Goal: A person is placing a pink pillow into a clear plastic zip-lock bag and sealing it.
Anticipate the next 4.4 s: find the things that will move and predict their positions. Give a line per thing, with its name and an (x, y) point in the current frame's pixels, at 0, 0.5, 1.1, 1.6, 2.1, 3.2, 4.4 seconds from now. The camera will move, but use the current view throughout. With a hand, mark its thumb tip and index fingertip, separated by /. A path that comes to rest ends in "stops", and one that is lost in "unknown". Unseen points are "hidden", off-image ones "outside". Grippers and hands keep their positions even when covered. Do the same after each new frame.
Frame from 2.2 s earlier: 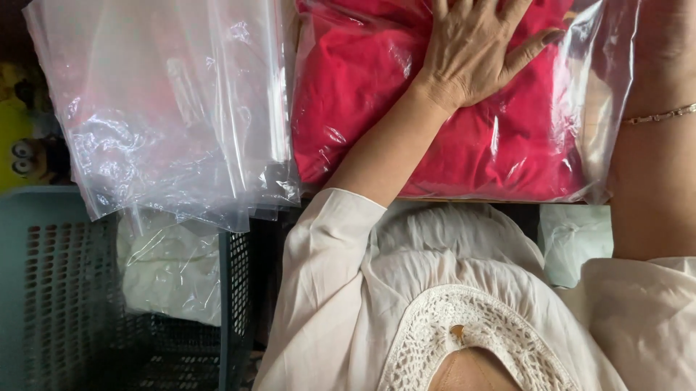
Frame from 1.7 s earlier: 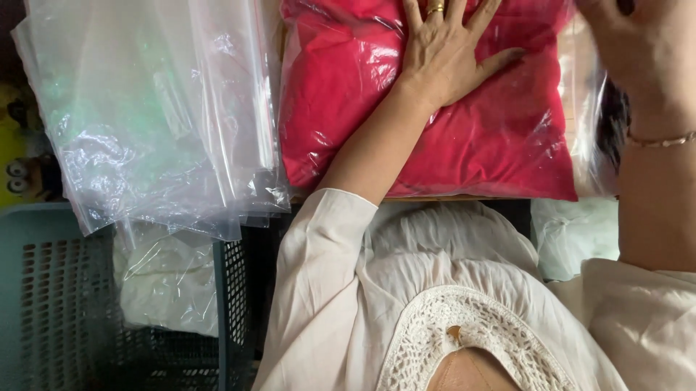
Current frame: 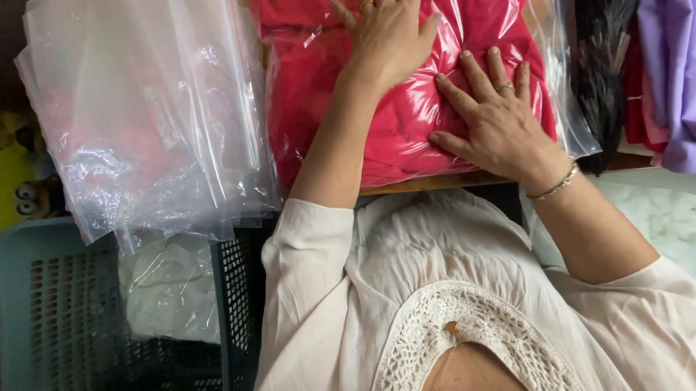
pink pillow in clear zip-lock bag: (413, 76) (425, 88) (423, 82) (417, 89) (426, 84) (408, 86) (400, 86)
left hand: (438, 14)/outside (395, 29)/outside (393, 31)/outside (393, 34)/outside (470, 91)/(461, 16) unknown
right hand: (431, 136)/(437, 75) (404, 142)/(419, 52) (403, 136)/(417, 60) (545, 67)/(596, 21) (554, 56)/(571, 61) (533, 29)/(539, 26) (542, 31)/(556, 30)

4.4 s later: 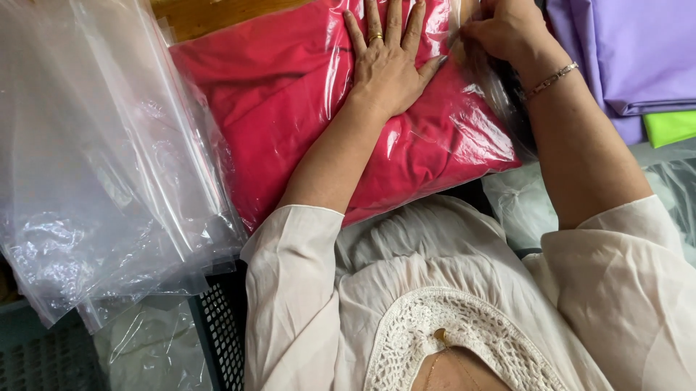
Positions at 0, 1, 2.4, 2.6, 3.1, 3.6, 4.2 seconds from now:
pink pillow in clear zip-lock bag: (348, 103) (343, 112) (340, 113) stops
left hand: (443, 56)/outside (419, 62)/(391, 2) (460, 76)/(453, 24) (460, 76)/(452, 26) (466, 78)/(455, 27) (468, 84)/(455, 28) (464, 85)/(453, 34)
right hand: (468, 33)/(480, 30) (474, 38)/(480, 47) (498, 132)/(507, 150) (508, 133)/(511, 153) (507, 146)/(519, 143) (518, 140)/(523, 150) (512, 136)/(524, 118)

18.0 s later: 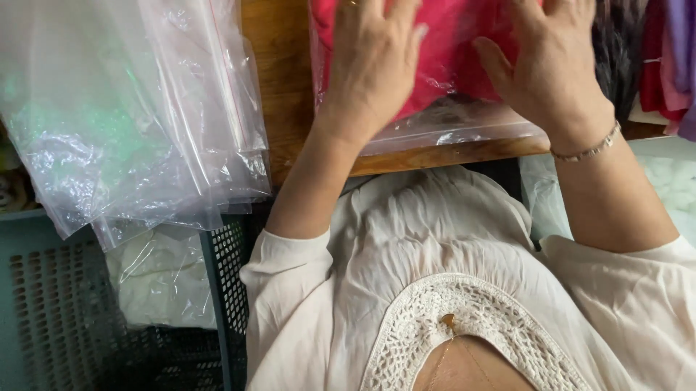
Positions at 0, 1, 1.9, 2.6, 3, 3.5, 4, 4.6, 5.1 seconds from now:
pink pillow in clear zip-lock bag: (448, 49) (450, 50) (445, 51) (435, 55) (435, 57) (435, 60) (434, 61) (434, 60) (436, 55)
left hand: (441, 52)/(425, 40) (439, 98)/(427, 98) (395, 71)/(409, 90) (369, 103)/(388, 108) (366, 116)/(371, 132) (379, 127)/(384, 139) (379, 127)/(382, 142) (388, 127)/(384, 136) (386, 112)/(392, 115)
right hand: (484, 46)/outside (465, 117)/(468, 86) (477, 74)/(485, 60) (443, 116)/(467, 81) (455, 123)/(448, 126) (446, 126)/(439, 125) (429, 128)/(428, 132) (422, 122)/(433, 129) (428, 108)/(429, 110)

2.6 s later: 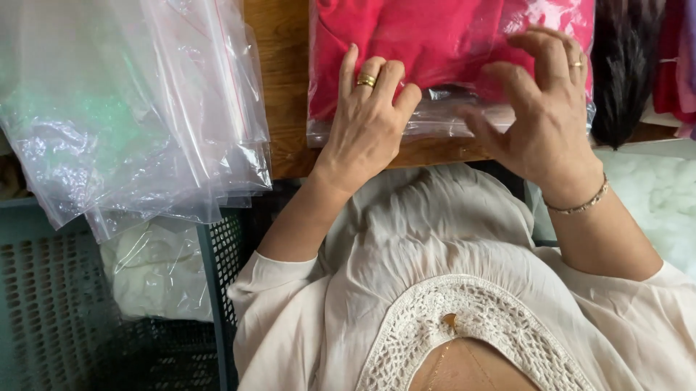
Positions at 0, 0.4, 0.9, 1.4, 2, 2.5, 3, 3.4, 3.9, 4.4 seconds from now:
pink pillow in clear zip-lock bag: (451, 43) (449, 47) (450, 49) (449, 50) (448, 50) (451, 45) (458, 35) (458, 34) (462, 33) (467, 34)
left hand: (378, 93)/(399, 98) (375, 106)/(380, 123) (388, 118)/(393, 131) (388, 119)/(391, 134) (397, 119)/(393, 127) (396, 103)/(402, 107) (400, 90)/(402, 100) (405, 94)/(406, 101) (407, 101)/(410, 105) (403, 100)/(402, 110)
right hand: (456, 108)/(484, 72) (467, 117)/(459, 120) (457, 120)/(450, 118) (440, 120)/(439, 125) (433, 115)/(444, 122) (439, 101)/(440, 102) (438, 87)/(445, 93) (443, 88)/(450, 95) (447, 95)/(447, 93) (444, 98)/(449, 100)

